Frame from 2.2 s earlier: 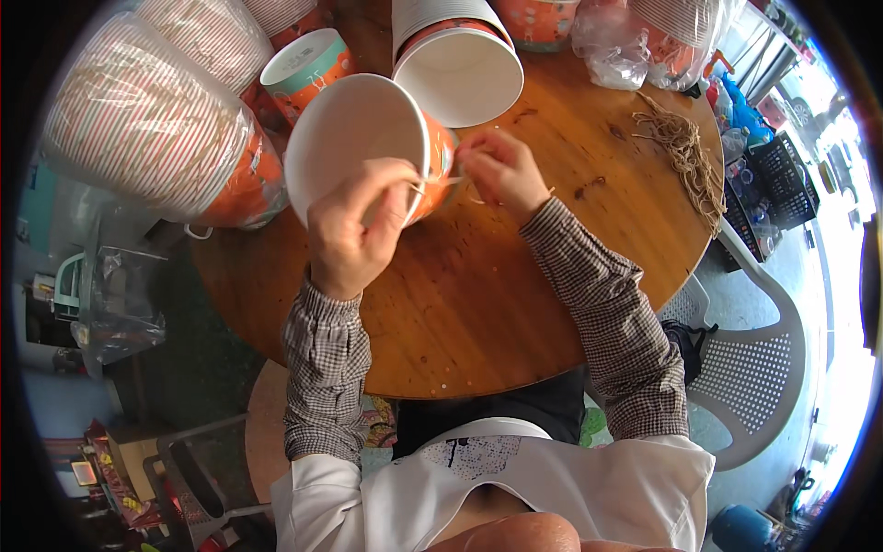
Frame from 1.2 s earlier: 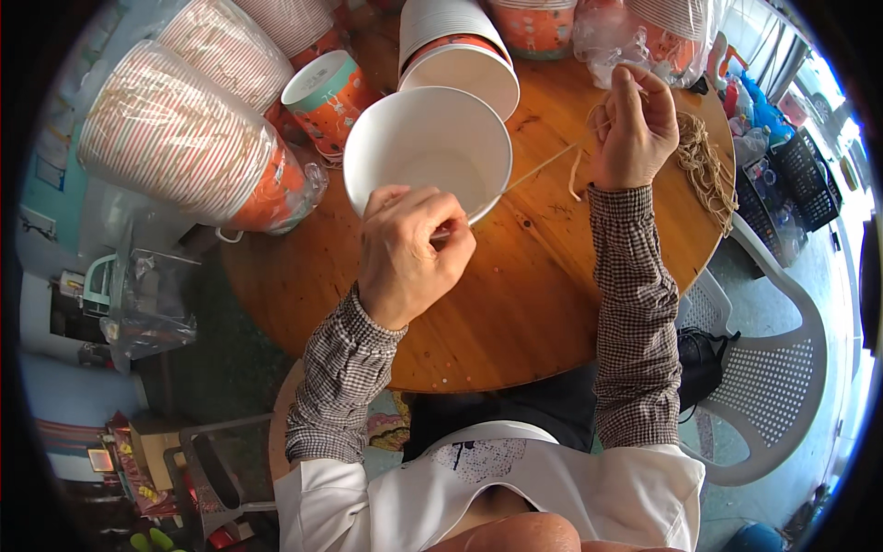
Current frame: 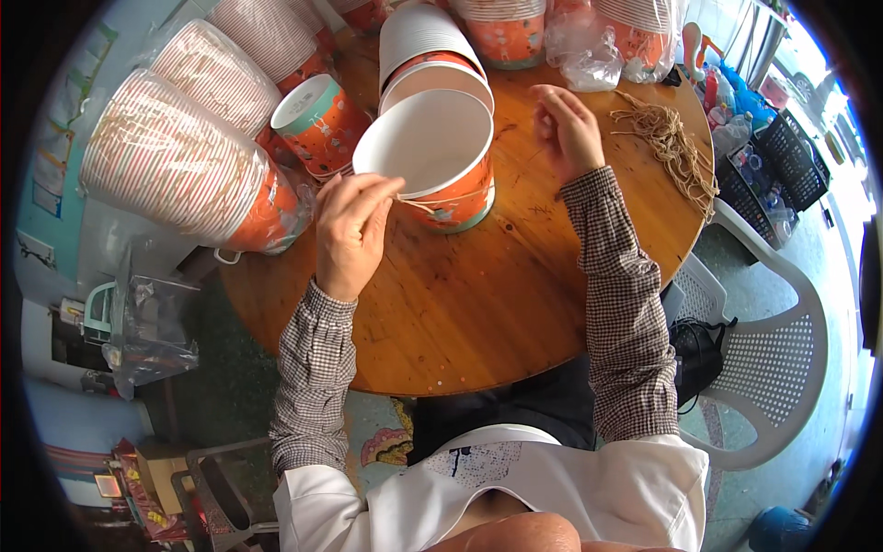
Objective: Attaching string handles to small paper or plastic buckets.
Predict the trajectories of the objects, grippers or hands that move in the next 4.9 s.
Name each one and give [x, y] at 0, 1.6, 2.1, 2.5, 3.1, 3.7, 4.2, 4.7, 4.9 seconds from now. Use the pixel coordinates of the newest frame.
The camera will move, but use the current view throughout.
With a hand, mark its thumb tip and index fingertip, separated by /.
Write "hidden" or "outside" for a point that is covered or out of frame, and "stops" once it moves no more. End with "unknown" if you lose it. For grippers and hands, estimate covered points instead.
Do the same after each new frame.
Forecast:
orange paper bucket: [432, 159] [421, 145] stops
piece of twine: [441, 201] [422, 163] [437, 179] [423, 169] [440, 189] [438, 196] [435, 204] [429, 214] [424, 211]
left hand: [396, 198]/[403, 180] [441, 202]/[460, 185] [453, 213]/[462, 197] [443, 205]/[447, 188] [454, 219]/[468, 206] [420, 200]/[438, 217] [414, 205]/[416, 220] [420, 202]/[419, 216] [405, 200]/[416, 222]
right hand: [545, 90]/[535, 92] [450, 164]/[439, 173] [454, 157]/[444, 165] [449, 151]/[437, 160] [442, 166]/[447, 192] [443, 165]/[448, 188] [453, 178]/[454, 168] [434, 212]/[435, 212] [439, 209]/[439, 210]

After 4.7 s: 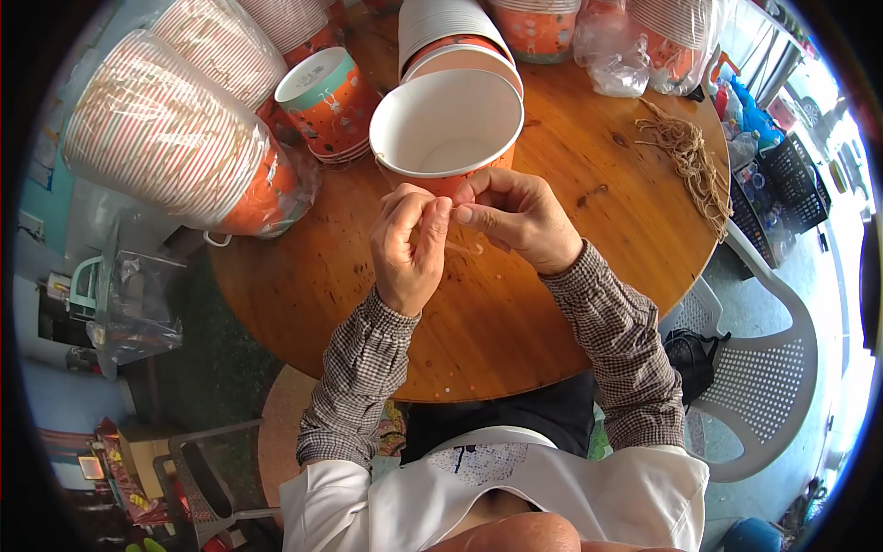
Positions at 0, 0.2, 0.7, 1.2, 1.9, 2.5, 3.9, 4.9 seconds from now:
orange paper bucket: [447, 138] [447, 140] [447, 139] [448, 140] [470, 135] [457, 131] [438, 142] [442, 147]
piece of twine: [454, 211] [449, 208] [454, 221] [462, 206] [533, 170] [492, 152] [422, 183] [423, 208]
left hand: [445, 198]/[441, 212] [430, 195]/[437, 219] [447, 199]/[440, 210] [455, 199]/[446, 200] [502, 175]/[493, 133] [433, 177]/[425, 164] [423, 203]/[423, 189] [434, 219]/[416, 184]
right hand: [462, 210]/[460, 210] [467, 207]/[465, 207] [465, 207]/[466, 208] [477, 200]/[480, 197] [549, 146]/[546, 153] [511, 164]/[511, 162] [440, 193]/[444, 188] [401, 260]/[394, 252]

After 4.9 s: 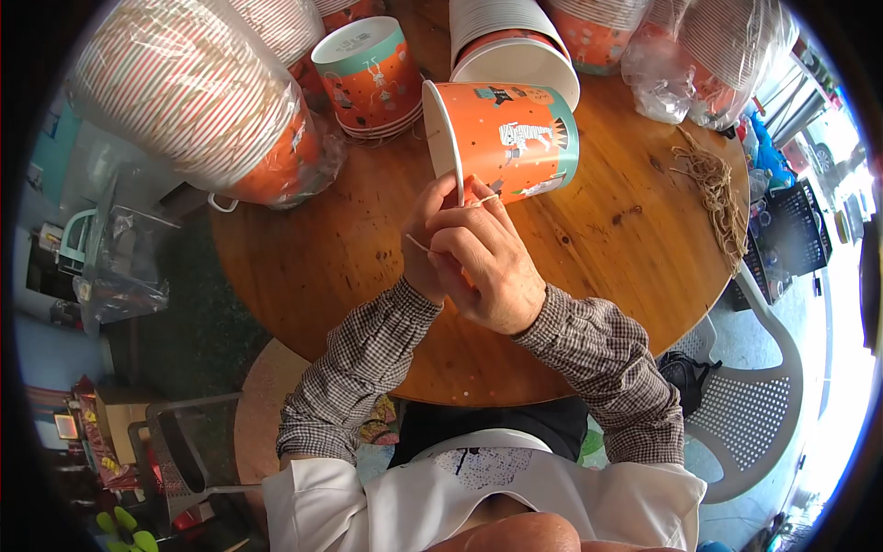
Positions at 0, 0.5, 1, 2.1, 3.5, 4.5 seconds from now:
left hand: [481, 215]/[465, 175] [477, 211]/[468, 168] [478, 204]/[476, 187] [482, 206]/[478, 188] [473, 200]/[464, 198] [470, 197]/[468, 190]
right hand: [443, 254]/[440, 246] [446, 256]/[444, 248] [492, 210]/[499, 197] [497, 200]/[505, 193] [491, 200]/[500, 196] [488, 201]/[493, 190]

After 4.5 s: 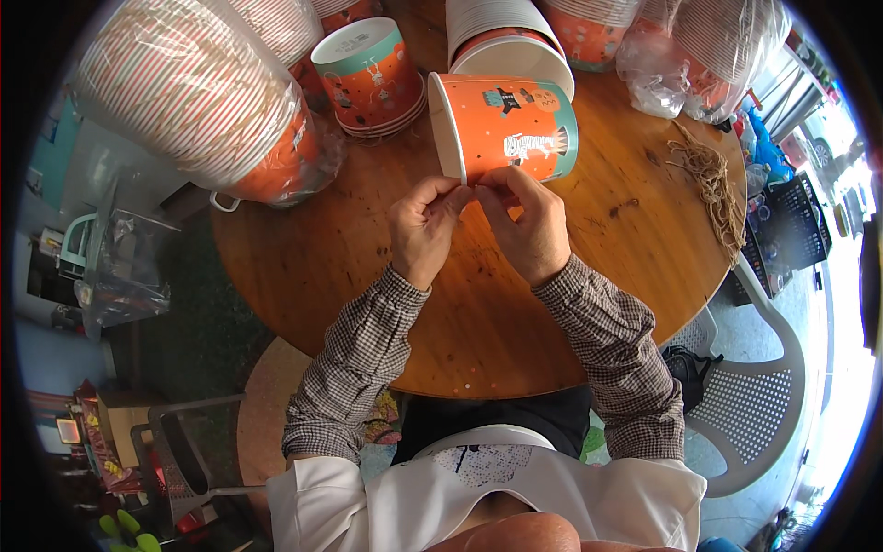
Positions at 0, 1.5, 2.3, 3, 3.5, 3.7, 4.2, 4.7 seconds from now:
orange paper bucket: [502, 128] [525, 119] [490, 127] [485, 133] [484, 128] [498, 137] [501, 143] [504, 154]
piece of twine: [470, 189] hidden [471, 183] [443, 152] [492, 115] [481, 122] [540, 132] [529, 120]
left hand: [469, 191]/[466, 184] [531, 149]/[531, 129] [434, 175]/[448, 168] [419, 150]/[422, 127] [485, 178]/[518, 147] [490, 182]/[512, 158] [505, 183]/[504, 176] [483, 149]/[482, 150]
right hand: [486, 194]/[490, 184] [519, 168]/[509, 159] [506, 173]/[494, 172] [494, 181]/[482, 189] [513, 173]/[492, 176] [526, 165]/[506, 159] [580, 141]/[572, 112] [574, 145]/[563, 132]

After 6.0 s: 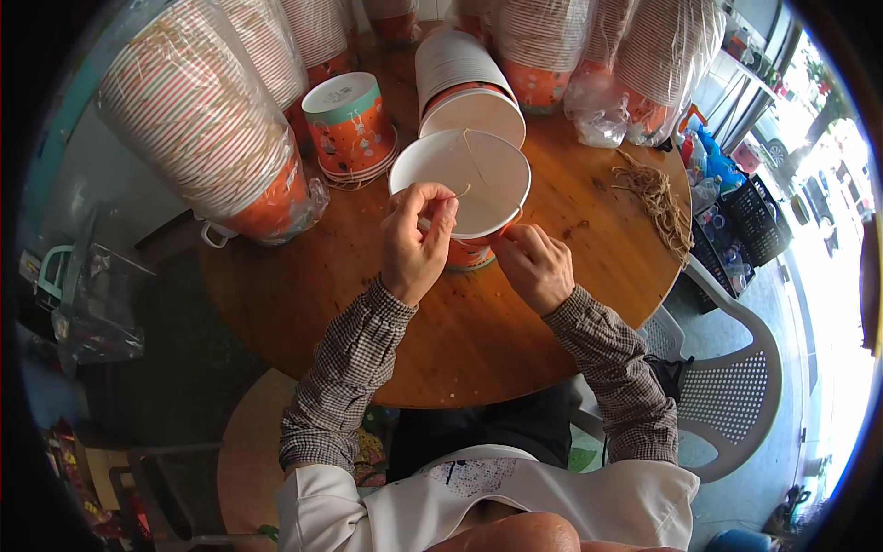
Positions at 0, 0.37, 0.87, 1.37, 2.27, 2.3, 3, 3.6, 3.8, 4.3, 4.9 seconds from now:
orange paper bucket: [462, 196] [467, 200] [466, 198] [478, 210] [482, 209] [482, 208] [487, 211] stops
piece of twine: [480, 177] [508, 189] [507, 182] [489, 207] [487, 208] [487, 208] [472, 220] [472, 203] [477, 216] [473, 198] [483, 200]
left hand: [452, 201]/[447, 197] [454, 198]/[450, 195] [463, 200]/[458, 199] [474, 216]/[474, 214] [473, 214]/[473, 211] [472, 213]/[472, 210] [463, 211]/[466, 192] [442, 193]/[445, 179] [465, 208]/[467, 186] [457, 202]/[455, 177] [461, 213]/[462, 201]
right hand: [510, 252]/[503, 237] [530, 261]/[532, 252] [515, 234]/[514, 238] [500, 191]/[495, 182] [500, 211]/[497, 201] [502, 208]/[499, 198] [479, 207]/[479, 195] [485, 213]/[486, 202] [483, 212]/[484, 200] [483, 219]/[479, 205] [489, 220]/[493, 212]

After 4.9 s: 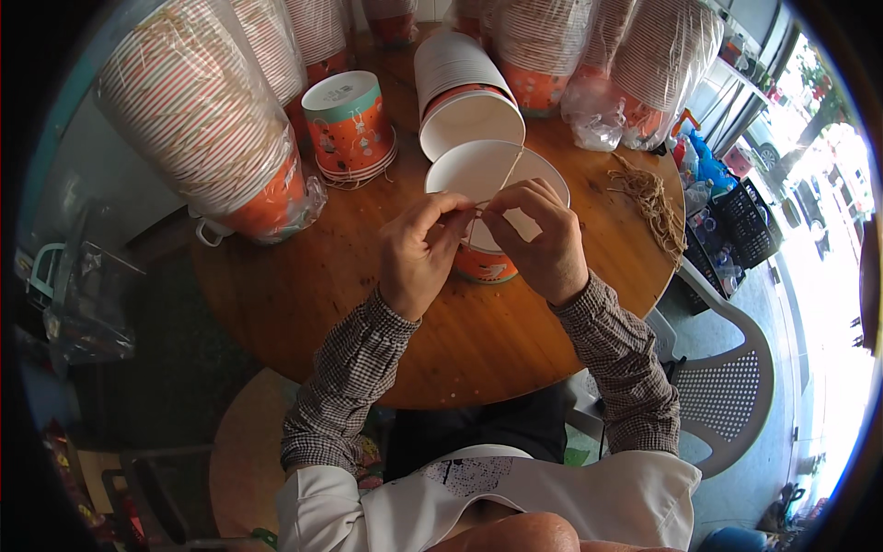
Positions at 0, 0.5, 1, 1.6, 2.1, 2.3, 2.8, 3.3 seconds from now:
orange paper bucket: [494, 210] [492, 210] [497, 213] [498, 214] [498, 214] [498, 220] [513, 226] [517, 205]
piece of twine: [488, 200] [482, 210] [469, 223] [476, 212] [488, 206] [498, 207] [524, 212] [541, 215]
left hand: [465, 213]/[467, 201] [466, 211]/[470, 208] [461, 203]/[470, 206] [453, 214]/[455, 214] [466, 219]/[462, 211] [493, 215]/[486, 202] [486, 238]/[475, 240] [496, 250]/[493, 240]
right hand: [494, 220]/[498, 212] [494, 215]/[496, 207] [484, 222]/[485, 207] [498, 200]/[502, 195] [512, 192]/[519, 186] [511, 200]/[517, 192] [582, 199]/[570, 182] [589, 192]/[587, 184]

